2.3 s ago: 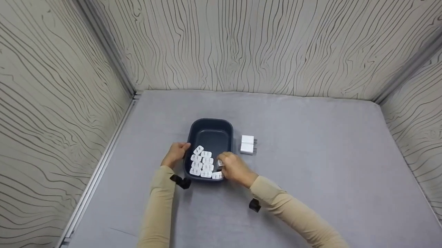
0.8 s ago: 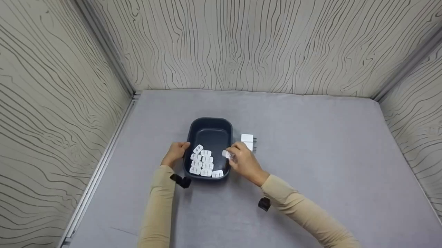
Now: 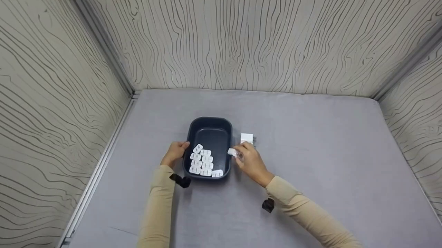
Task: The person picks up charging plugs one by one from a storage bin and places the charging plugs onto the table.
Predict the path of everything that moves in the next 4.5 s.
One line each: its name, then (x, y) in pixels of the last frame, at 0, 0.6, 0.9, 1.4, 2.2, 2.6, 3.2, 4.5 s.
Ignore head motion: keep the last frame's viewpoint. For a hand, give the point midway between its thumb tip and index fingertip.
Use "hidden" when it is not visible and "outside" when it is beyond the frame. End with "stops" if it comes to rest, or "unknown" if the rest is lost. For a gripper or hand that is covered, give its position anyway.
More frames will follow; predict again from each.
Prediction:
white charging plug: (233, 152) (237, 152) (239, 154) (242, 156) (243, 156) stops
right hand: (241, 158) (246, 159) (248, 161) (251, 162) (254, 161) (254, 160) (257, 161) (252, 165)

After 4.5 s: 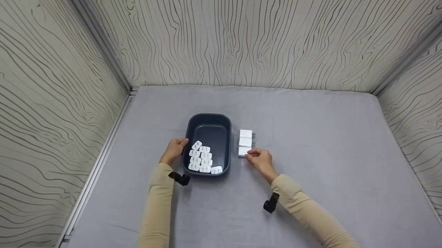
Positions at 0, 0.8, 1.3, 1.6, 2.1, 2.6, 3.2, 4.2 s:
right hand: (252, 161) (238, 166) (233, 166) (229, 167) (221, 169) (220, 172) stops

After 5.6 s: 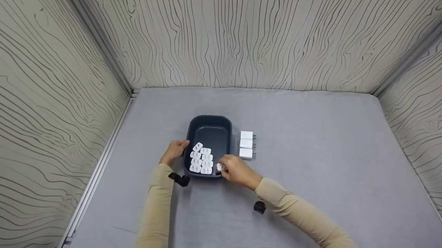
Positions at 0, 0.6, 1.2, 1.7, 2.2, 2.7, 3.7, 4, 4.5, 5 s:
white charging plug: (220, 167) (224, 162) (223, 162) (225, 160) (231, 159) (234, 159) (238, 161) (239, 161) (240, 162) (242, 164)
right hand: (226, 172) (232, 169) (234, 169) (236, 168) (241, 168) (243, 168) (248, 170) (248, 169) (250, 169) (252, 170)

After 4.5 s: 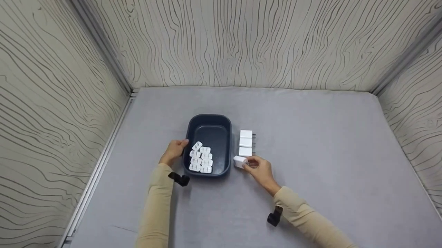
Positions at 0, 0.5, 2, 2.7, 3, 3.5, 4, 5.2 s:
right hand: (249, 168) (251, 168) (256, 167) (257, 169) (258, 170) (259, 171) (260, 169) (249, 172)

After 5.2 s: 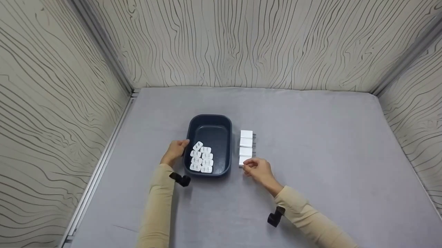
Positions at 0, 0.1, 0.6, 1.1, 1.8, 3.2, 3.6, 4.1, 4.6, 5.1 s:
right hand: (249, 172) (247, 172) (243, 173) (238, 172) (230, 174) (221, 164) (217, 159) (216, 158) (215, 156) (211, 156)

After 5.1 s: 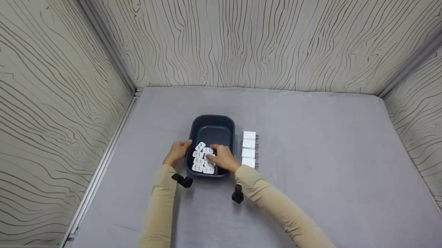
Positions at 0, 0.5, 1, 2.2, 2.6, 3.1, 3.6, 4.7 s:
white charging plug: (208, 150) (208, 150) (209, 150) (212, 149) (212, 149) (216, 147) (218, 148) (221, 149)
right hand: (214, 157) (214, 154) (215, 157) (219, 157) (219, 155) (221, 154) (223, 156) (225, 157)

